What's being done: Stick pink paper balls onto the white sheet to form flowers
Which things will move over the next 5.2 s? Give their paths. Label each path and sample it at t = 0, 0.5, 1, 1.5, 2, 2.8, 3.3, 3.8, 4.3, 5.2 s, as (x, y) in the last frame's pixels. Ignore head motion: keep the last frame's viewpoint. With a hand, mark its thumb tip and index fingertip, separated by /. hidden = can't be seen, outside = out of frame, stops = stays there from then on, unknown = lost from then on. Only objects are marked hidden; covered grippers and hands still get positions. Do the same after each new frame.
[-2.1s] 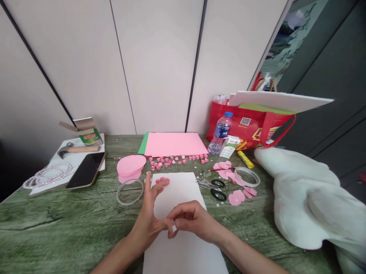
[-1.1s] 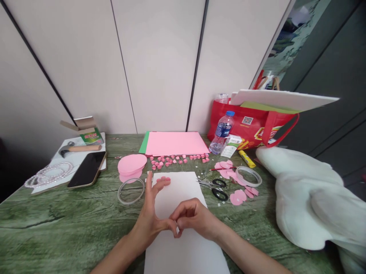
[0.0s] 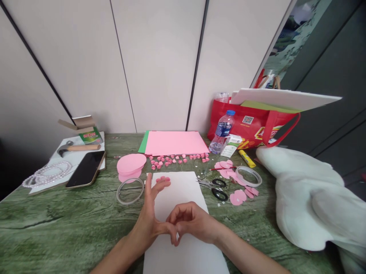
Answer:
small white strip of double-sided tape: (177, 235) (177, 237) (177, 235) (177, 234) (177, 197) hidden hidden hidden hidden hidden
left hand: (183, 236)/(155, 177) (184, 238)/(169, 182) (184, 231)/(153, 174) (181, 229)/(159, 174) (168, 200)/(142, 173) (163, 192)/(163, 173) (171, 197)/(162, 174) (172, 197)/(165, 176) (172, 197)/(165, 175) (173, 198)/(175, 178)
right hand: (178, 231)/(171, 226) (177, 232)/(175, 230) (180, 231)/(175, 232) (178, 226)/(174, 233) (178, 197)/(181, 203) (175, 184)/(175, 188) (175, 184)/(174, 188) (172, 183)/(173, 186) (174, 182)/(173, 188) (182, 179)/(177, 183)

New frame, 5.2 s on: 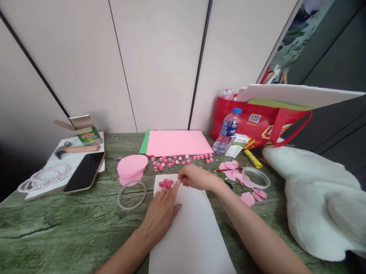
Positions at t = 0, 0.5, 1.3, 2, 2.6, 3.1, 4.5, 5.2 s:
small white strip of double-sided tape: hidden hidden (172, 190) (168, 194) (169, 194) (173, 194) (162, 192) (161, 192)
left hand: (178, 202)/(180, 181) (159, 188)/(170, 180) (156, 187)/(159, 185) (163, 195)/(161, 181) (168, 196)/(166, 177) (150, 180)/(158, 177) (159, 193)/(162, 192) (156, 195)/(158, 188)
right hand: (186, 182)/(181, 186) (176, 186)/(170, 182) (172, 194)/(178, 196) (173, 195)/(175, 202) (171, 195)/(174, 201) (176, 195)/(180, 199) (167, 199)/(168, 208) (164, 195)/(163, 200)

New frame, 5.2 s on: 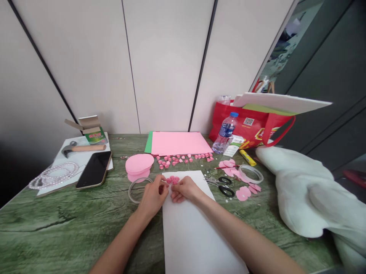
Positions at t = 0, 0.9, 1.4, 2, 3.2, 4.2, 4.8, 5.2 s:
left hand: (165, 188)/(167, 182) (170, 193)/(176, 184) (173, 190)/(176, 184) stops
right hand: (171, 189)/(172, 193) (183, 183)/(185, 185) (181, 180)/(184, 179) (184, 182)/(183, 182) (181, 183)/(179, 185) (181, 183)/(180, 185) (180, 184)/(179, 187) (181, 183)/(181, 187)

